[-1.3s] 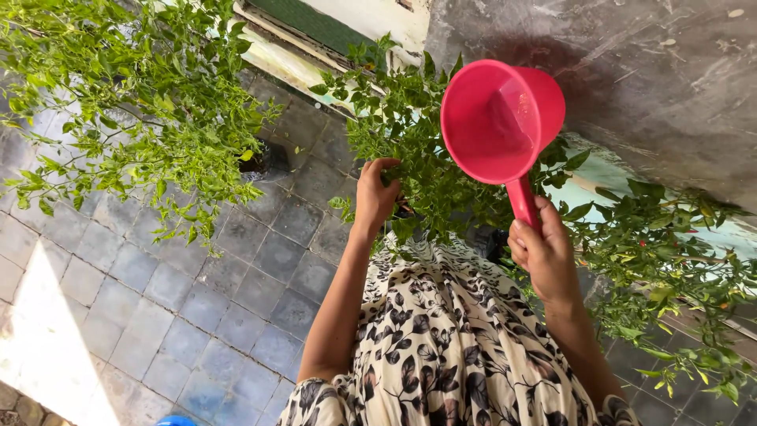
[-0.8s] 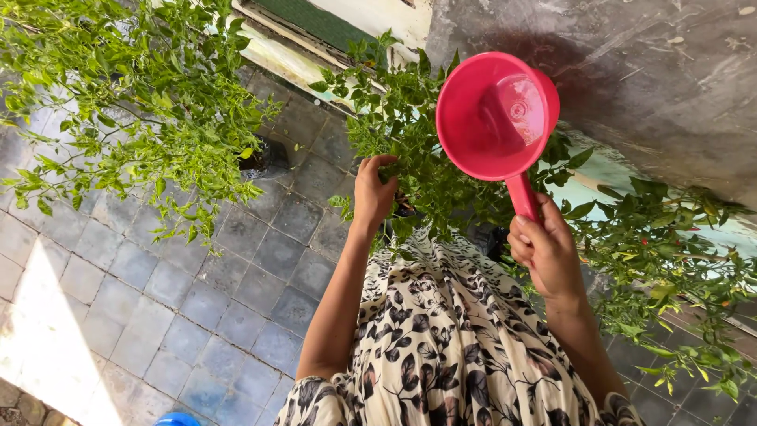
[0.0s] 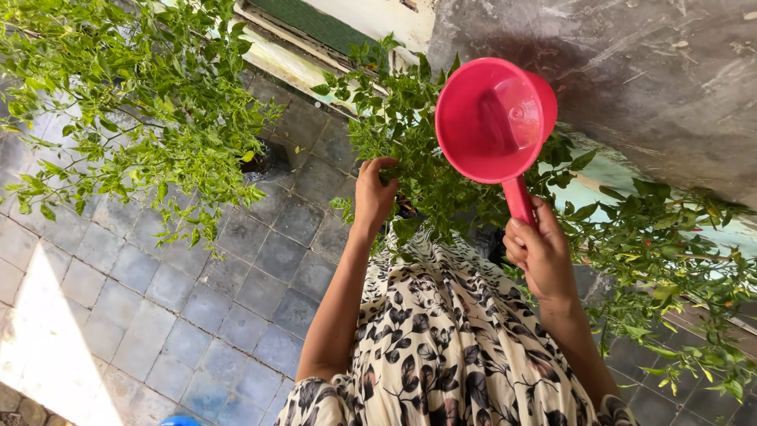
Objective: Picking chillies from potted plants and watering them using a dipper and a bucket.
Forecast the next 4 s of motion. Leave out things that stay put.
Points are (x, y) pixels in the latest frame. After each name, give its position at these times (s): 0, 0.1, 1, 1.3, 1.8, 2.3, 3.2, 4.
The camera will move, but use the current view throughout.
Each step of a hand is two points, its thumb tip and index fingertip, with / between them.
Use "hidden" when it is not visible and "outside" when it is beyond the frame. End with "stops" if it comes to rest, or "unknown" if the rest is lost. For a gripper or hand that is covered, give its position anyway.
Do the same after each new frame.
pink plastic water dipper: (494, 124) (497, 124) (505, 124) (511, 123) (528, 118) (524, 117) (483, 112) (466, 93)
left hand: (393, 181)/(393, 161) (392, 181)/(393, 162) (394, 179)/(393, 161) (399, 175)/(393, 157) (405, 179)/(400, 165) (390, 192)/(386, 180) (355, 196)/(351, 184) (352, 187)/(348, 176)
right hand: (514, 222)/(509, 199) (518, 221)/(513, 197) (525, 224)/(519, 196) (523, 222)/(524, 201) (565, 218)/(554, 197) (569, 229)/(554, 199) (529, 212)/(517, 186) (518, 182)/(506, 167)

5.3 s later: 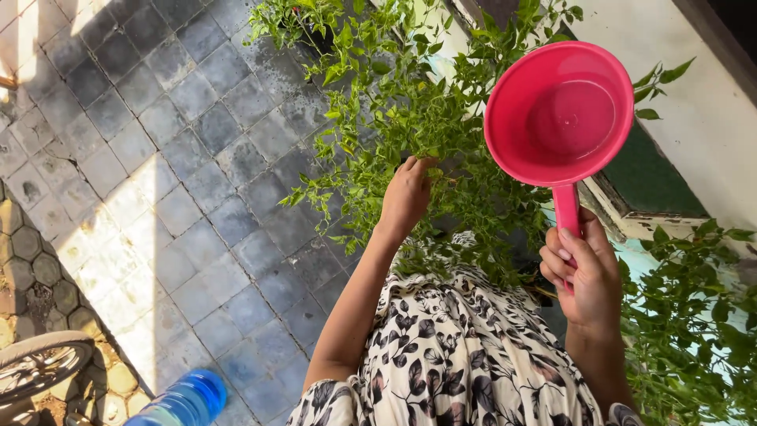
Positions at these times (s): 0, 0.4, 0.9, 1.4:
pink plastic water dipper: (558, 120) (532, 119) (523, 122) (517, 122)
right hand: (566, 233)/(563, 209) (543, 229)/(542, 207) (529, 225)/(530, 203) (542, 223)/(537, 203)

